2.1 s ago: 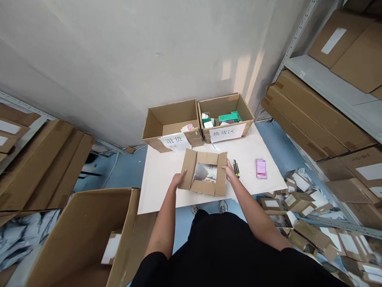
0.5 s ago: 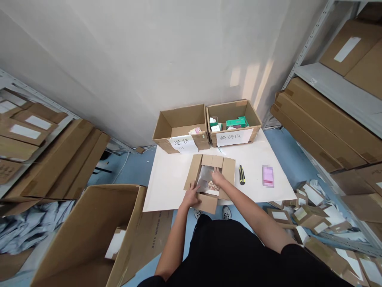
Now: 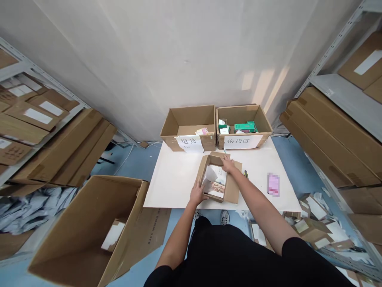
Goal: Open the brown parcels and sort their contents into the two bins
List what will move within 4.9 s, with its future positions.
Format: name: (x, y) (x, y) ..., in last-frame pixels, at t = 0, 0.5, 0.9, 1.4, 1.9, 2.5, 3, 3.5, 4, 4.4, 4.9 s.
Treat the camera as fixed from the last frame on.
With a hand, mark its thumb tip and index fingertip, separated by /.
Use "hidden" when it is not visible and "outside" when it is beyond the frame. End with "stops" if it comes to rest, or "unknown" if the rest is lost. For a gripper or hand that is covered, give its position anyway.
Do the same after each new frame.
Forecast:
open brown cardboard box: (217, 179) (215, 175) (194, 171) (187, 171) (190, 172) (190, 174) (188, 174) (175, 172) (165, 173) (162, 173) (162, 173)
white illustrated book: (217, 182) (217, 182) (217, 182) (217, 182) (217, 182) (191, 174) (179, 171) (205, 171) (198, 179) (195, 175) (201, 176)
translucent white wrapping sheet: (209, 175) (209, 175) (209, 175) (209, 175) (185, 173) (189, 176) (180, 171) (206, 161) (196, 168) (197, 167) (238, 173)
left hand: (207, 200)/(205, 185) (208, 198)/(206, 182) (195, 193)/(190, 178) (177, 169)/(175, 163) (175, 170)/(176, 166) (176, 171)/(177, 167) (176, 171)/(175, 166) (160, 175)/(160, 167) (154, 173)/(152, 166) (186, 184)/(192, 179) (196, 186)/(196, 184)
right hand: (223, 167)/(219, 156) (222, 188)/(229, 175) (204, 175)/(205, 163) (195, 174)/(200, 162) (181, 173)/(182, 172) (191, 170)/(192, 163) (186, 165)/(184, 162) (208, 150)/(210, 151) (206, 178)/(206, 168) (205, 181)/(204, 173) (225, 187)/(233, 177)

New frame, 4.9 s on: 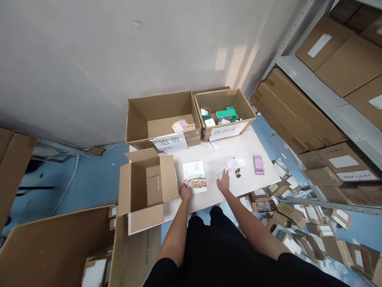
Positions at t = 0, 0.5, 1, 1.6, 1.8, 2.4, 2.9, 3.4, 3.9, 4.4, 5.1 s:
white illustrated book: (195, 177) (196, 176) (200, 158) (203, 135) (204, 140) (202, 137) (197, 138) (181, 120) (175, 123) stops
translucent white wrapping sheet: (235, 166) (236, 171) (236, 171) (236, 171) (236, 171) (236, 171) (236, 171) (236, 171) (236, 171) (228, 166) (216, 178)
left hand: (190, 189)/(189, 187) (196, 184)/(193, 183) (197, 176)/(191, 167) (225, 158)/(215, 143) (215, 158)/(205, 142) (218, 153)/(208, 140) (189, 142)/(183, 131) (162, 122)/(155, 115) (173, 138)/(171, 135) (223, 183)/(220, 178) (203, 199)/(203, 191)
right hand: (220, 180)/(226, 169) (211, 191)/(204, 182) (216, 164)/(213, 157) (220, 171)/(214, 155) (226, 155)/(224, 141) (228, 156)/(222, 143) (209, 136)/(211, 125) (190, 116)/(192, 106) (207, 136)/(207, 130) (226, 185)/(223, 176) (223, 187)/(219, 183)

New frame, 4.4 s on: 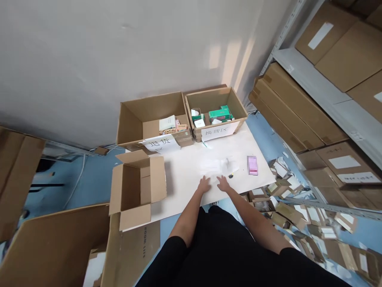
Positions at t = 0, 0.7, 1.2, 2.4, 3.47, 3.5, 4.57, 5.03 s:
open brown cardboard box: (137, 188) (137, 188) (137, 188) (161, 181) (245, 153) (250, 156) (322, 255) (322, 255)
translucent white wrapping sheet: (218, 167) (205, 180) (183, 198) (322, 205) stops
left hand: (214, 185)/(212, 178) (194, 199)/(195, 191) (183, 208)/(187, 197) (153, 219)/(148, 207) (248, 195)/(249, 193) (254, 197)/(255, 194) (309, 225)/(323, 221) unknown
right hand: (218, 186)/(216, 177) (215, 187)/(212, 184) (195, 196)/(193, 194) (156, 210)/(158, 202) (263, 203)/(262, 201) (268, 206)/(268, 204) (331, 245)/(339, 239) (263, 195)/(266, 184)

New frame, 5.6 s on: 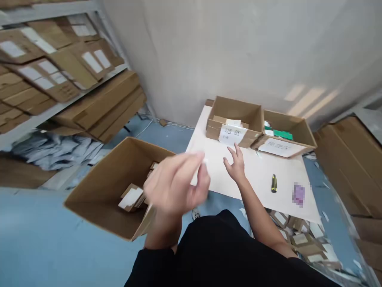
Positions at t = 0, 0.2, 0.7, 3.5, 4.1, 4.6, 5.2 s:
small brown parcel with white label: hidden hidden hidden (157, 206) (138, 193) (152, 176) (233, 170)
left hand: (196, 164)/(196, 143) (176, 145)/(174, 130) (137, 161)/(129, 151) (155, 214)/(150, 215) (126, 204)/(123, 200) unknown
right hand: (226, 159)/(227, 148) (200, 152)/(199, 140) (168, 150)/(164, 139) (163, 199)/(159, 195) (146, 181)/(142, 177) (164, 168)/(161, 160) (244, 173)/(247, 165)

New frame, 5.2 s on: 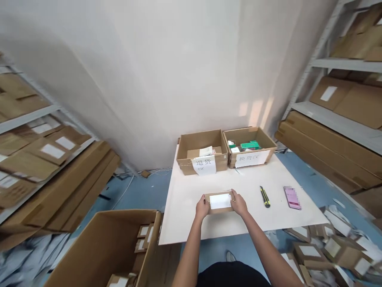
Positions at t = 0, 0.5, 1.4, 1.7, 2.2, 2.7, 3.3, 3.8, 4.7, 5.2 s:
small brown parcel with white label: (220, 202) (224, 203) (216, 187) (218, 189) (222, 190) (220, 192) (222, 190) (224, 191) (229, 190) (228, 191)
yellow and black utility knife: (264, 197) (264, 197) (264, 197) (264, 197) (249, 186) (219, 183) (228, 196) (236, 201) (255, 203) (251, 204)
left hand: (207, 201)/(204, 194) (211, 199)/(213, 195) (215, 195)/(212, 181) (217, 197)/(211, 180) (221, 198)/(213, 181) (222, 199)/(214, 183) (222, 200)/(215, 183) (226, 199)/(217, 185) (234, 198)/(231, 187) (235, 198)/(232, 188)
right hand: (232, 200)/(231, 189) (235, 209)/(236, 200) (253, 188)/(256, 181) (265, 192)/(267, 190) (249, 189)/(249, 187) (222, 186)/(219, 181) (230, 204)/(226, 196) (240, 207)/(236, 202) (252, 194)/(253, 201) (244, 194)/(248, 203)

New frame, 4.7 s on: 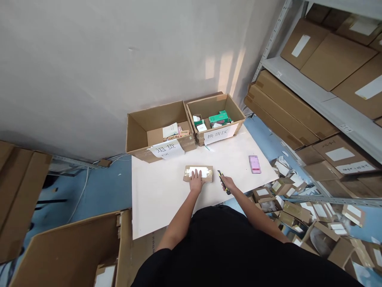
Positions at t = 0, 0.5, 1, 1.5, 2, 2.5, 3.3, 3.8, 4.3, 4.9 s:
small brown parcel with white label: (199, 174) (199, 175) (198, 174) (194, 177) (191, 179) (194, 177) (197, 178) (191, 176) (182, 176) (168, 182)
yellow and black utility knife: (224, 182) (220, 183) (212, 175) (208, 165) (207, 162) (217, 179) (217, 178) (206, 173) (195, 182) (177, 195)
left hand: (205, 181)/(201, 170) (205, 181)/(202, 170) (193, 176)/(191, 168) (188, 187)/(192, 175) (195, 186)/(191, 177) (196, 185)/(192, 176) (200, 184)/(196, 175) (193, 186)/(190, 177) (183, 187)/(178, 180) (166, 186)/(163, 174)
right hand: (221, 174)/(222, 181) (213, 176)/(217, 183) (205, 178)/(210, 178) (201, 168)/(206, 166) (201, 167)/(206, 162) (213, 173)/(216, 179) (213, 173)/(216, 178) (205, 167)/(205, 171) (192, 175)/(193, 178) (175, 188)/(176, 188)

